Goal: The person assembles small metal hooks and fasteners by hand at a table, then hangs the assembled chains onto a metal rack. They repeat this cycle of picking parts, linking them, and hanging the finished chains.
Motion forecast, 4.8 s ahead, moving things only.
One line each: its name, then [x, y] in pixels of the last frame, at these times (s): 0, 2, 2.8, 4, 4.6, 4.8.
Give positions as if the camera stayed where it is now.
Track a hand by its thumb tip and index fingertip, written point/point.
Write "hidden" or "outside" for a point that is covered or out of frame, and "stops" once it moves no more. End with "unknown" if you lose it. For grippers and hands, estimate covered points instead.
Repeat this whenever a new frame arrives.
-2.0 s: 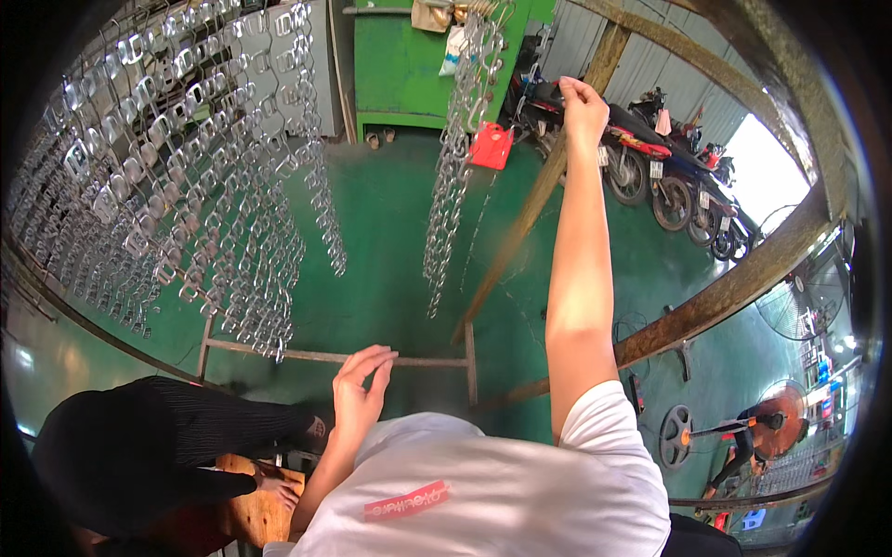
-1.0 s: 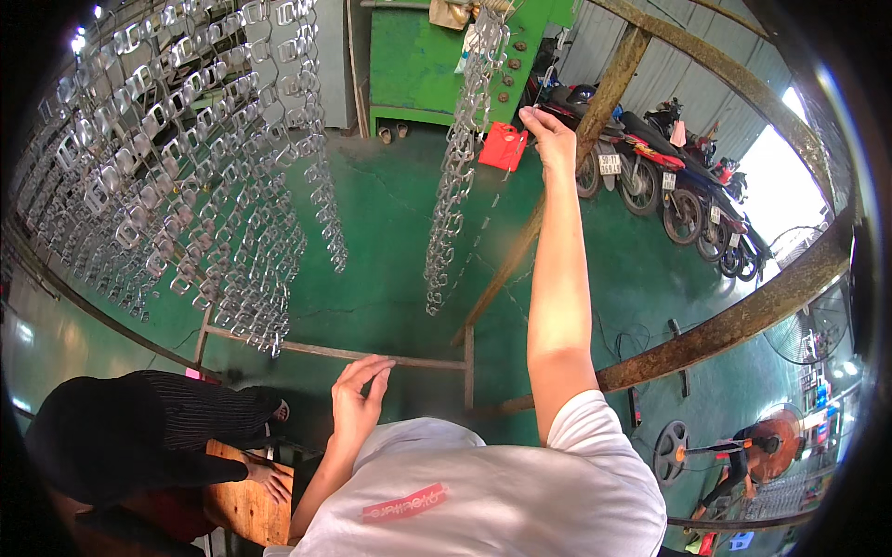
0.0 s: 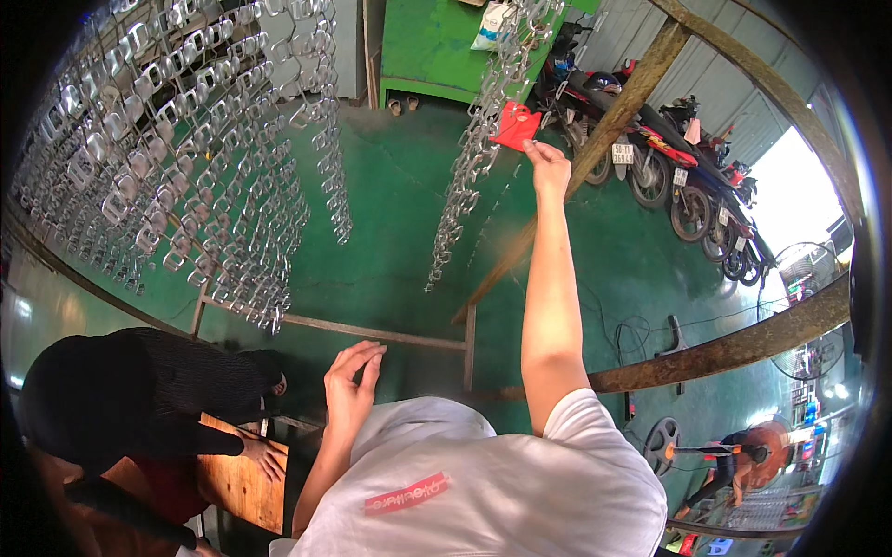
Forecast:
long chain of metal clips and hooks: [517, 170] [507, 199] [508, 175] [508, 191] [523, 180] hidden
short chain of metal clips and hooks: hidden hidden hidden [482, 260] [460, 372] [480, 397]
left hand: [377, 359]/[381, 349] [379, 389]/[382, 380] [379, 392]/[381, 384] [400, 390]/[403, 382] [417, 394]/[416, 390] [398, 386]/[397, 383]
right hand: [524, 142]/[533, 143] [476, 250]/[483, 241] [463, 245]/[469, 243] [483, 256]/[486, 255] [471, 357]/[479, 356] [468, 385]/[475, 385]

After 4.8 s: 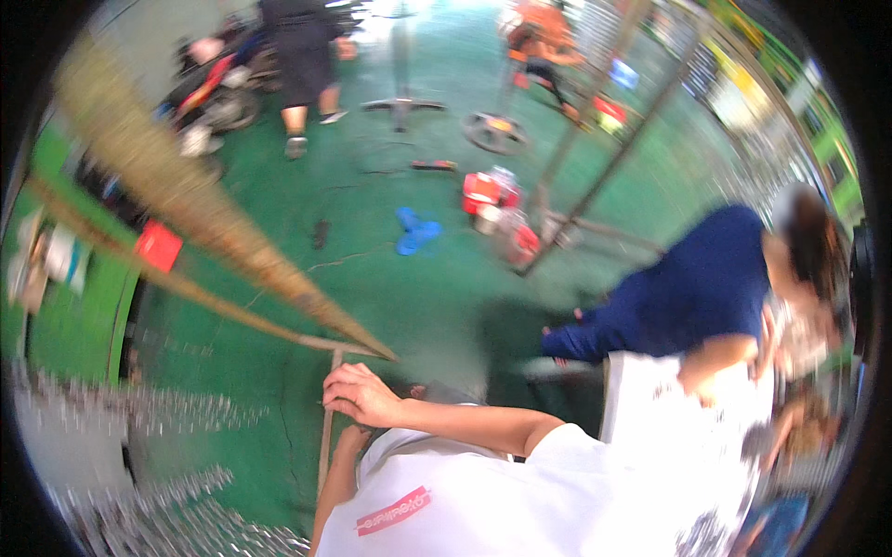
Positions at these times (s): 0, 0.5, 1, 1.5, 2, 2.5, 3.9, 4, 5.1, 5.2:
short chain of metal clips and hooks: [344, 398] [408, 356] [501, 288] [543, 310] [578, 329] [596, 435] [618, 445] stops
left hand: [372, 427]/[370, 425] [374, 423]/[371, 421] [424, 349]/[422, 345] [442, 295]/[444, 296] [551, 306]/[551, 316] [635, 449]/[637, 451] [627, 446]/[627, 448] [627, 442]/[627, 445] [616, 439]/[621, 445] [617, 442]/[622, 446]
right hand: [333, 408]/[333, 401] [416, 355]/[417, 351] [514, 290]/[517, 284] [568, 256]/[576, 252] [579, 336]/[584, 338] [585, 430]/[591, 434] [612, 446]/[614, 450] [612, 443]/[614, 447] [612, 474]/[612, 475] [618, 467]/[616, 467]

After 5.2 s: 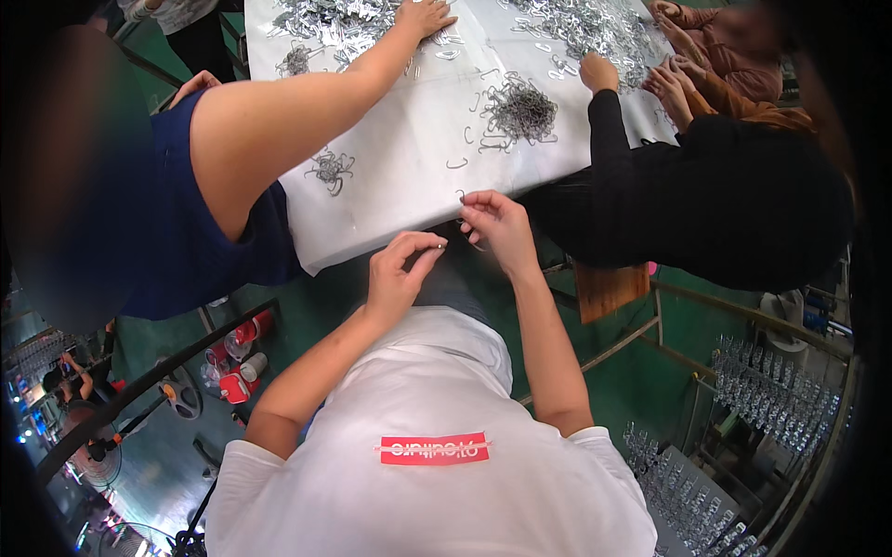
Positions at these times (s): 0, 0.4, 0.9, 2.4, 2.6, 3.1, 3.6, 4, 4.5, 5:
short chain of metal clips and hooks: [442, 246] [454, 257] [459, 256] [474, 227] [465, 231] [460, 231] [444, 237] [442, 242] [438, 238] [438, 235]
small wire hook: [461, 195] [468, 239] hidden hidden hidden hidden hidden hidden hidden hidden
flat silver metal clip: hidden hidden hidden hidden hidden [420, 130] [400, 152] [394, 144] [431, 202] [436, 225]
left hand: [434, 252]/[439, 242] [444, 260]/[448, 247] [433, 212]/[439, 190] [407, 135]/[402, 127] [428, 131]/[426, 125] [426, 136]/[423, 134] [394, 145]/[392, 151] [396, 146]/[389, 151] [430, 207]/[427, 201] [434, 232]/[431, 224]
right hand: [466, 209]/[466, 207] [463, 255]/[464, 253] [469, 265]/[479, 263] [482, 252]/[492, 244] [476, 251]/[484, 243] [464, 249]/[471, 243] [453, 246]/[458, 242] [446, 250]/[452, 244] [440, 244]/[445, 240] [435, 243]/[441, 235]

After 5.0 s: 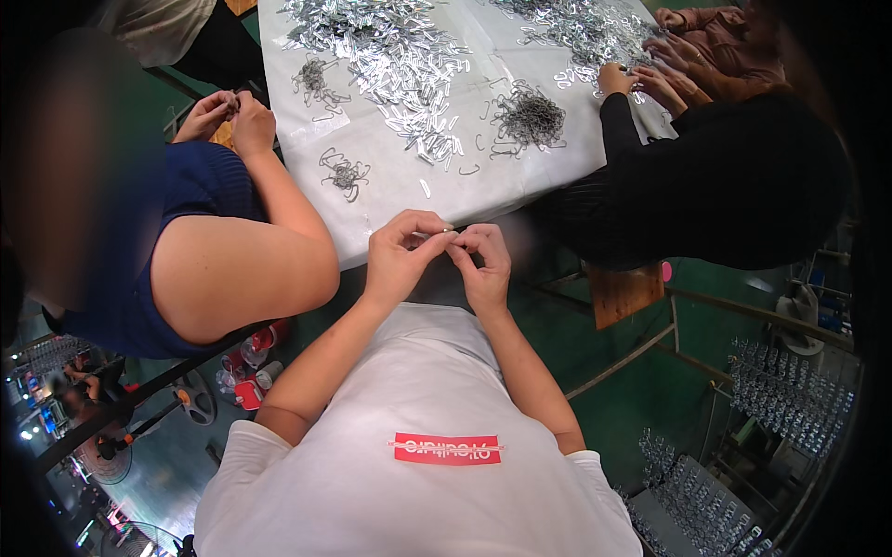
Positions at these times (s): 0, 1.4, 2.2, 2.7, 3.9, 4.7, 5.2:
short chain of metal clips and hooks: [452, 240] [421, 239] [439, 231] [469, 238] [465, 253] [460, 238] [457, 235]
small wire hook: hidden hidden [502, 88] [475, 179] hidden hidden hidden
flat silver metal clip: [425, 188] [425, 188] [425, 188] [425, 188] [430, 185] [461, 222] hidden
left hand: [447, 236]/[444, 229] [425, 256]/[424, 245] [444, 253]/[447, 240] [455, 242]/[458, 232] [430, 191]/[422, 186] [458, 229]/[457, 223] [452, 248]/[454, 238]
right hand: [448, 248]/[454, 240] [402, 168]/[405, 164] [502, 92]/[505, 89] [478, 184]/[476, 181] [467, 272]/[473, 266] [458, 250]/[461, 244] [500, 202]/[500, 194]

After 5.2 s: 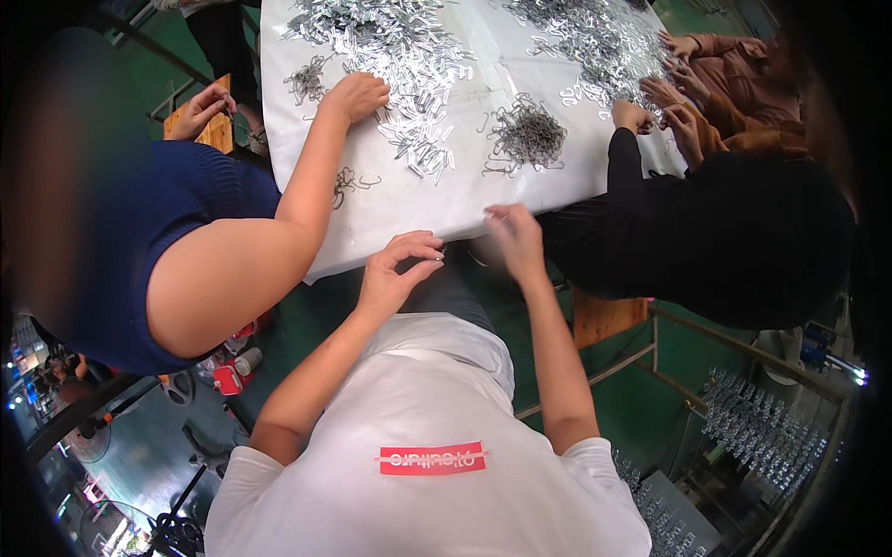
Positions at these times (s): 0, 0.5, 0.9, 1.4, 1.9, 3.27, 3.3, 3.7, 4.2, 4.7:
small wire hook: [495, 171] [488, 167] [447, 250] [452, 249] hidden hidden hidden hidden hidden hidden
small wire hook: hidden hidden hidden hidden hidden hidden hidden hidden [495, 126] [458, 194]
left hand: [434, 267]/[436, 257] [434, 267]/[434, 257] [429, 266]/[432, 255] [435, 261]/[437, 249] [429, 240]/[429, 224] [450, 246]/[452, 239] [449, 248]/[452, 241] [440, 251]/[442, 240] [432, 265]/[435, 252] [428, 268]/[430, 257]
right hand: [489, 221]/[489, 212] [491, 174]/[493, 171] [452, 253]/[450, 251] [452, 257]/[454, 256] [453, 254]/[461, 251] [453, 259]/[458, 257] [453, 259]/[458, 257] [447, 257]/[451, 252] [494, 129]/[503, 131] [462, 196]/[464, 196]

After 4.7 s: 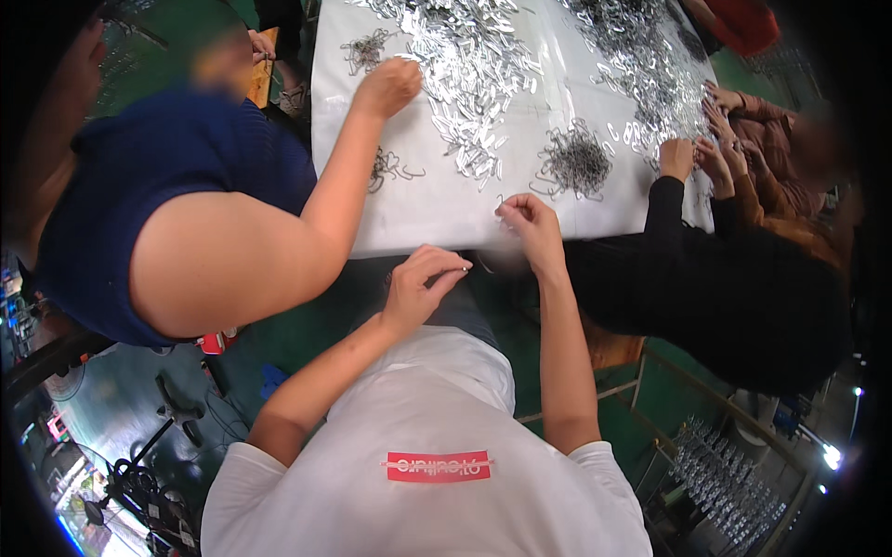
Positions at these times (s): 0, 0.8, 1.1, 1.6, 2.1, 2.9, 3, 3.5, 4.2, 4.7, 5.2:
short chain of metal clips and hooks: [470, 266] [478, 273] [486, 269] [479, 265] [474, 258] [470, 243] [472, 244] [463, 246] [483, 255] [492, 264] [490, 268]
small wire hook: [499, 205] [485, 266] [493, 266] hidden hidden hidden hidden hidden hidden hidden hidden
flat silver metal clip: hidden hidden hidden hidden [462, 148] [473, 232] [475, 233] hidden hidden hidden hidden
small wire hook: hidden hidden hidden hidden hidden hidden hidden [549, 178] [498, 243] [503, 258] hidden
left hand: [459, 274]/[464, 264] [469, 274]/[480, 265] [475, 274]/[487, 261] [461, 169]/[460, 150] [461, 166]/[466, 159] [465, 234]/[467, 228] [465, 237]/[467, 230] [453, 252]/[458, 244] [470, 259]/[477, 248] [481, 269]/[491, 257] [460, 178]/[457, 162]
right hand: [503, 207]/[504, 207] [483, 275]/[485, 272] [489, 273]/[493, 267] [480, 282]/[487, 275] [478, 267]/[482, 262] [470, 251]/[474, 245] [471, 250]/[474, 245] [548, 183]/[551, 182] [497, 253]/[494, 251] [498, 267]/[499, 264] [491, 280]/[496, 277]

